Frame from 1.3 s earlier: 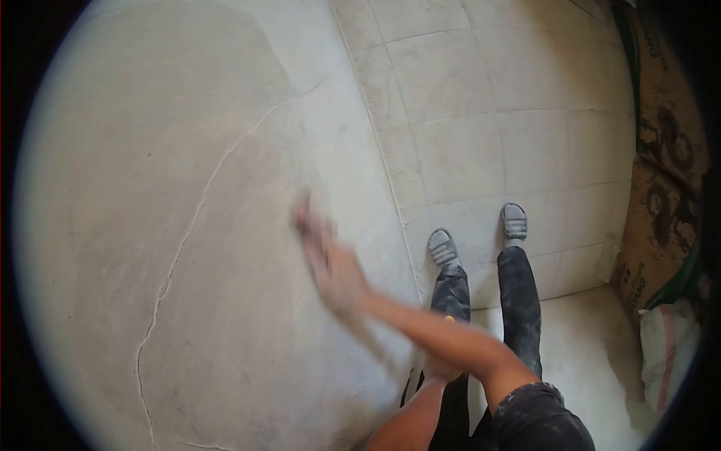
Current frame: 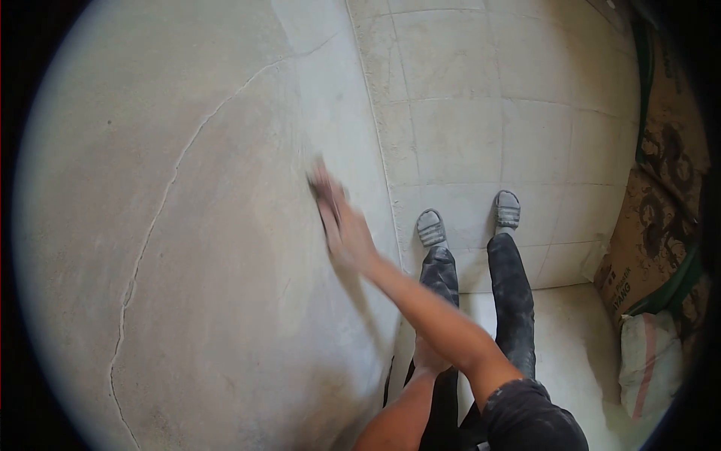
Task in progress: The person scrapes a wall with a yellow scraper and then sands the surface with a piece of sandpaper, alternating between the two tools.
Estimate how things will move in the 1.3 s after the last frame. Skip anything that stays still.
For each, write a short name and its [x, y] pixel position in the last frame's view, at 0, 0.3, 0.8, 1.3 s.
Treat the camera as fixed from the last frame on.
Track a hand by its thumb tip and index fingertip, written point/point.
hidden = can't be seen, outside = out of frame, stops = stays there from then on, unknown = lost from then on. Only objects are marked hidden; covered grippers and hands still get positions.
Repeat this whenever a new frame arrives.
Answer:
folded brown sandpaper: [317, 183] [308, 95] [280, 112] [308, 223]
right hand: [320, 199]/[324, 161] [312, 127]/[311, 101] [280, 155]/[276, 118] [309, 269]/[306, 234]

